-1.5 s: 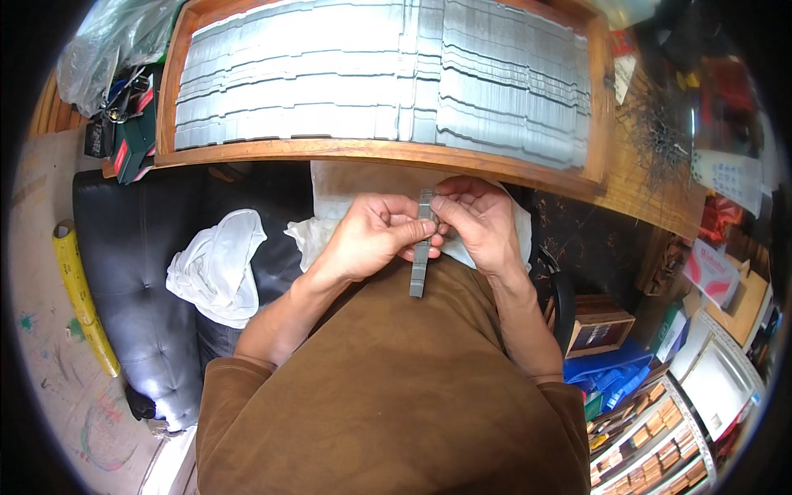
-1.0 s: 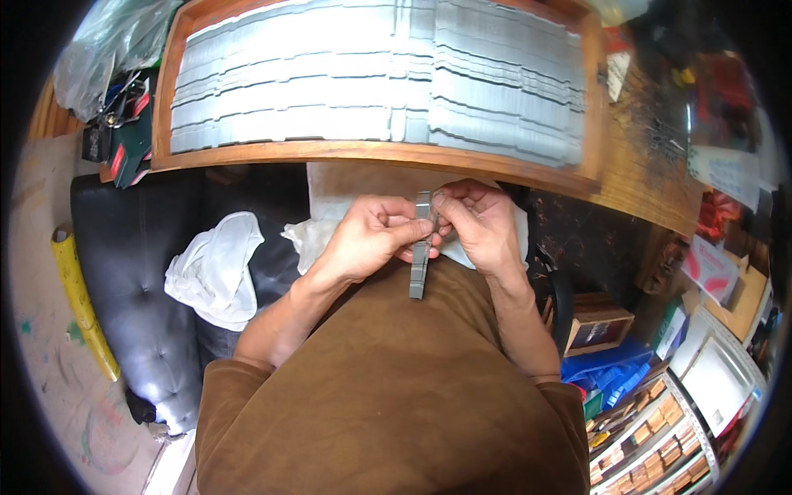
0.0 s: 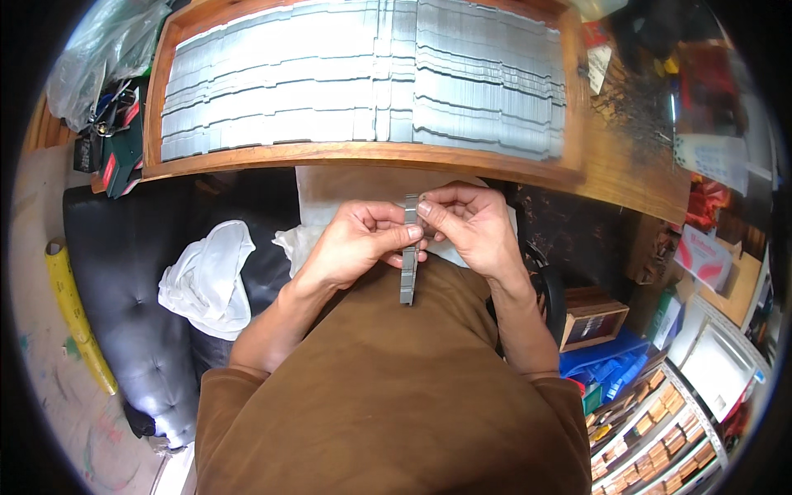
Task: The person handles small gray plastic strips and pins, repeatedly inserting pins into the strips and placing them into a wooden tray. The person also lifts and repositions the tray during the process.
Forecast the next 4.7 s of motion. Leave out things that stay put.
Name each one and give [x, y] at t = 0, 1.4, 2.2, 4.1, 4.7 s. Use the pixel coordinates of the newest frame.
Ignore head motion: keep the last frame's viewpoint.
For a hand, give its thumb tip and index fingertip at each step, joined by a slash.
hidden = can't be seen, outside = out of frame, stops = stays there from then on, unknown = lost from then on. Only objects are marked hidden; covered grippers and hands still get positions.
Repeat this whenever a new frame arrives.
stack of gray strips: [410, 250] [411, 247] [410, 245] [416, 253] [425, 237]
left hand: [420, 227]/[425, 231] [420, 225]/[426, 226] [421, 224]/[426, 226] [426, 232]/[431, 234] [431, 215]/[435, 213]
right hand: [423, 207]/[421, 202] [424, 206]/[424, 193] [506, 209]/[500, 211] [435, 207]/[430, 203] [427, 315]/[424, 295]

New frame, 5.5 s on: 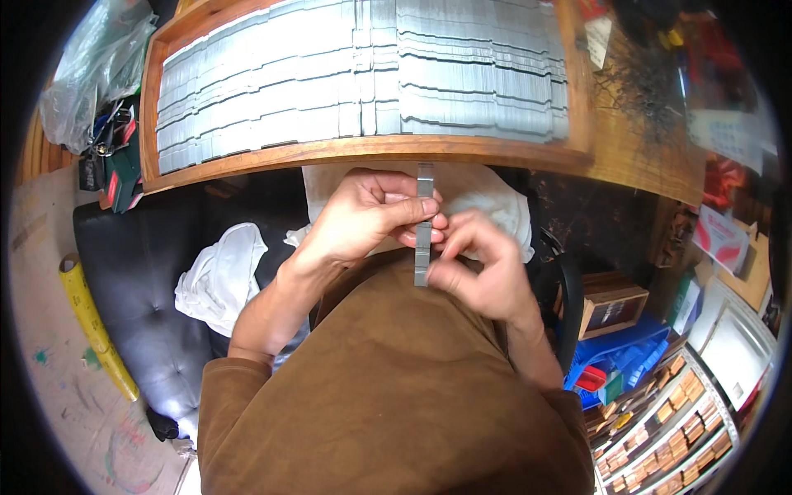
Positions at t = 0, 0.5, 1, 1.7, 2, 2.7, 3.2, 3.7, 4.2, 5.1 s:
stack of gray strips: [424, 225] [418, 242] [415, 233] [416, 237] [416, 237] [413, 245] [411, 226] [412, 228] [408, 234] [407, 271]
left hand: [430, 201]/[435, 200] [426, 218]/[431, 222] [423, 214]/[432, 214] [423, 216]/[430, 217] [422, 216]/[429, 221] [419, 216]/[426, 222] [418, 208]/[426, 206] [417, 207]/[428, 205] [417, 216]/[423, 217] [412, 250]/[422, 249]
right hand: [435, 258]/[439, 242] [422, 174]/[419, 189] [418, 193]/[416, 184] [420, 194]/[417, 180] [418, 195]/[416, 180] [413, 196]/[411, 181] [414, 190]/[413, 178] [415, 188]/[415, 175] [413, 196]/[413, 182] [413, 228]/[413, 208]

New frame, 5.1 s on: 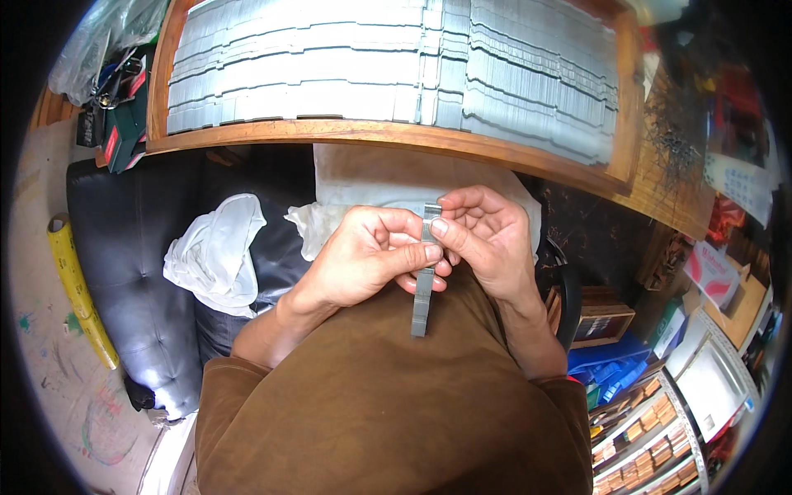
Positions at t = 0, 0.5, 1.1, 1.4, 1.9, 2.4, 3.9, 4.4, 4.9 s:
stack of gray strips: [427, 269] [429, 265] [427, 275] [426, 275] [430, 265] [312, 244] [405, 209] [404, 223] [400, 224]
left hand: [437, 248]/[445, 248] [438, 246]/[446, 247] [434, 248]/[447, 249] [432, 245]/[446, 247] [443, 246]/[449, 243] [334, 254]/[327, 242] [408, 213]/[420, 196] [402, 229]/[411, 216] [402, 229]/[405, 217]
right hand: [439, 225]/[440, 204] [439, 225]/[438, 202] [437, 227]/[433, 203] [437, 224]/[431, 201] [437, 226]/[431, 205] [305, 245]/[303, 240] [412, 211]/[412, 195] [405, 232]/[405, 214] [409, 227]/[417, 219]

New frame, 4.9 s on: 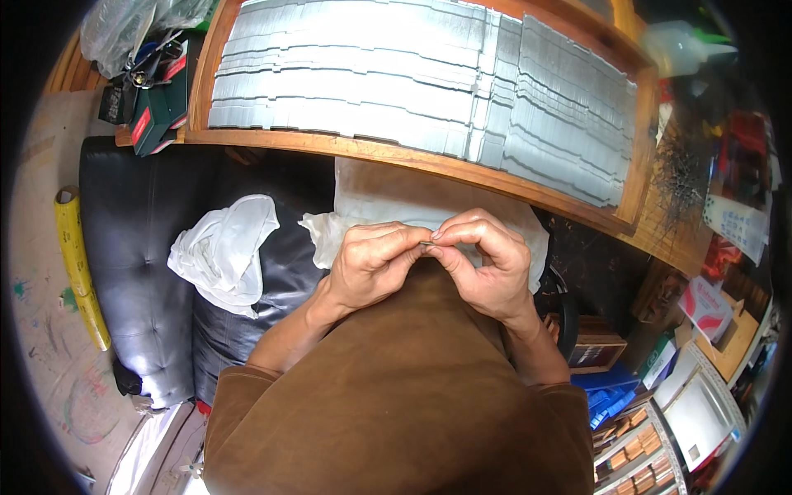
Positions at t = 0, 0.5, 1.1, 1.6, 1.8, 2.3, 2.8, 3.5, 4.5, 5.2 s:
stack of gray strips: [426, 244] [427, 245] [425, 243] [435, 242] [433, 239] [443, 249] [450, 235] [447, 231] [448, 245] [448, 243]
thin gray strip: hidden hidden hidden [451, 245] [572, 294] hidden hidden hidden hidden hidden
left hand: [425, 249]/[429, 238] [425, 247]/[433, 235] [424, 248]/[431, 235] [431, 246]/[439, 233] [428, 240]/[438, 232] [435, 250]/[444, 239] [445, 253]/[449, 241] [443, 234]/[452, 224] [443, 248]/[455, 235] [447, 250]/[452, 235]
right hand: [434, 248]/[443, 241] [437, 246]/[447, 241] [438, 243]/[447, 239] [458, 242]/[466, 243] [625, 275]/[624, 280] [462, 251]/[469, 247] [448, 239]/[451, 228] [452, 233]/[455, 222] [449, 247]/[460, 242] [451, 246]/[463, 242]

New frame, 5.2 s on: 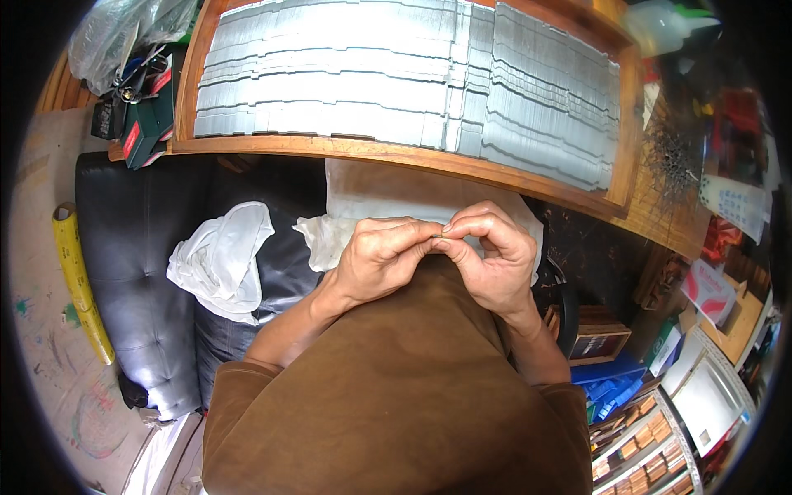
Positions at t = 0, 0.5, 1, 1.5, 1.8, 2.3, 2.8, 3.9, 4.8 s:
stack of gray strips: [437, 238] [435, 238] [434, 237] [429, 221] [446, 234] [451, 243] [454, 242] [442, 245] [444, 246]
right hand: [440, 241]/[451, 236] [439, 239]/[449, 233] [442, 236]/[449, 232] [724, 231]/[725, 220] [543, 237]/[545, 235] [458, 236]/[461, 229] [468, 201]/[459, 195] [445, 252]/[453, 242] [444, 251]/[457, 245]

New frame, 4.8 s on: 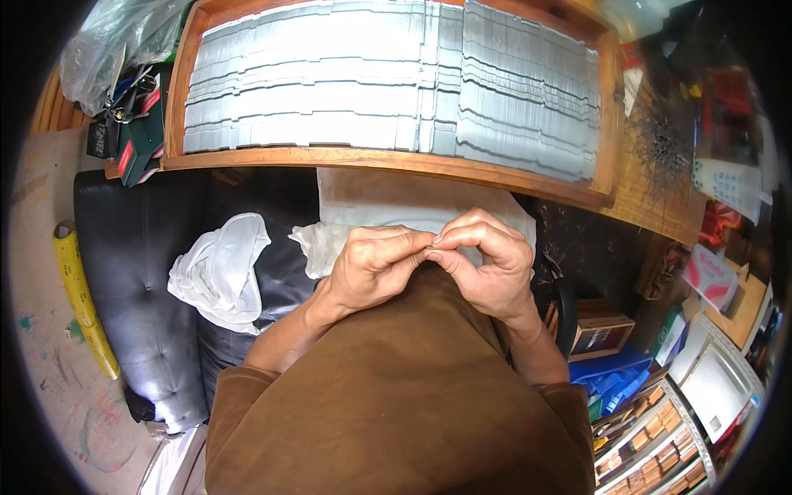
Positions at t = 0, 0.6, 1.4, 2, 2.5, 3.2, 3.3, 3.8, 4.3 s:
stack of gray strips: [431, 246] [432, 245] [422, 244] [420, 234] [429, 233] [439, 255] [440, 250] [444, 237] [421, 244]
thin gray strip: hidden hidden hidden [460, 246] [619, 248] hidden hidden hidden hidden
left hand: [429, 253]/[437, 238] [428, 251]/[440, 238] [422, 249]/[433, 236] [420, 236]/[427, 225] [436, 247]/[442, 241] [449, 234]/[451, 234] [449, 226]/[451, 225] [458, 217]/[457, 217] [429, 247]/[440, 234]
right hand: [431, 251]/[443, 244] [433, 249]/[447, 243] [429, 245]/[435, 242] [480, 233]/[486, 232] [672, 217]/[670, 206] [458, 259]/[467, 242] [452, 310]/[456, 289] [429, 305]/[435, 298] [428, 243]/[432, 231]

